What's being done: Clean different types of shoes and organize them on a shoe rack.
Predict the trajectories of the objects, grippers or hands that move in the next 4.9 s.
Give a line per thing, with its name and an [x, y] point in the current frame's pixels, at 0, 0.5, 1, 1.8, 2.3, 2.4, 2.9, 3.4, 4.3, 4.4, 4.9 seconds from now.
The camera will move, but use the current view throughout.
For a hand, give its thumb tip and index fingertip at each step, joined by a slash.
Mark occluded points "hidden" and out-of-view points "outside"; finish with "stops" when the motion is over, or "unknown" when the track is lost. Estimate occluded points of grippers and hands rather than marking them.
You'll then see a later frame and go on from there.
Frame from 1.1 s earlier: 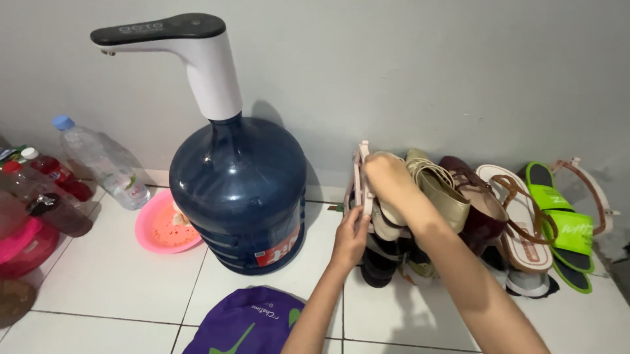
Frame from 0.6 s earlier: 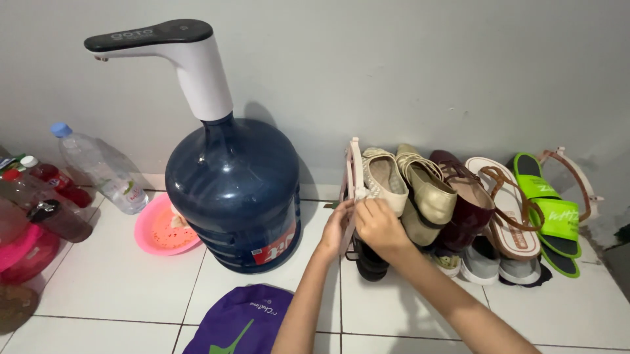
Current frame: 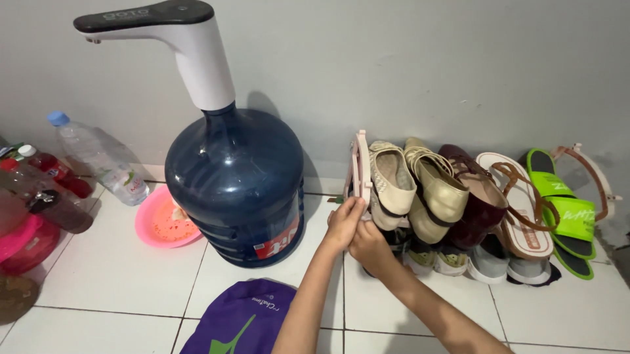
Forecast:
small white wipe: hidden hidden [455, 263] [580, 165] [579, 162] [576, 165] [569, 157] [602, 168] [572, 150] [575, 153] [600, 215]
left hand: [361, 200]/[364, 206] [362, 201]/[363, 205] [354, 201]/[356, 203] [343, 208]/[345, 210] [312, 220]/[313, 217] [305, 223]/[308, 221] [303, 223]/[309, 225] [330, 222]/[327, 206] [576, 242]/[548, 189] [576, 242]/[547, 190] [569, 243]/[540, 191]
right hand: [354, 240]/[354, 234] [330, 240]/[327, 222] [453, 278]/[450, 268] [580, 167]/[580, 161] [578, 174]/[576, 168] [575, 174]/[573, 169] [572, 161]/[571, 157] [593, 177]/[593, 172] [573, 154]/[572, 150] [576, 158]/[575, 154] [592, 225]/[596, 216]

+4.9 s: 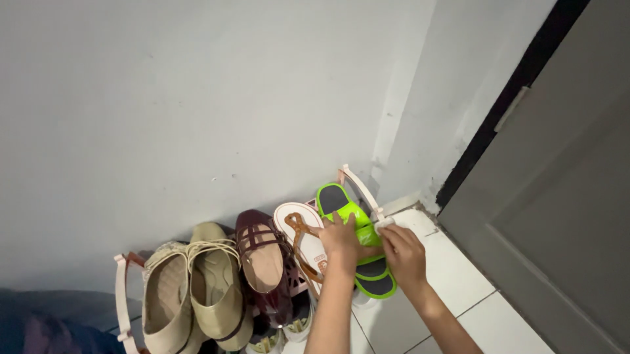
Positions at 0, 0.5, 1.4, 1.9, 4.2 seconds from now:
small white wipe: [383, 224] [382, 224] [384, 303] [375, 315] hidden
left hand: [381, 254]/[348, 211] [381, 254]/[348, 211] [396, 249]/[390, 216] [361, 329]/[359, 307] unknown
right hand: [382, 235]/[380, 227] [383, 231]/[383, 224] [387, 301]/[388, 293] [379, 318]/[380, 319] outside

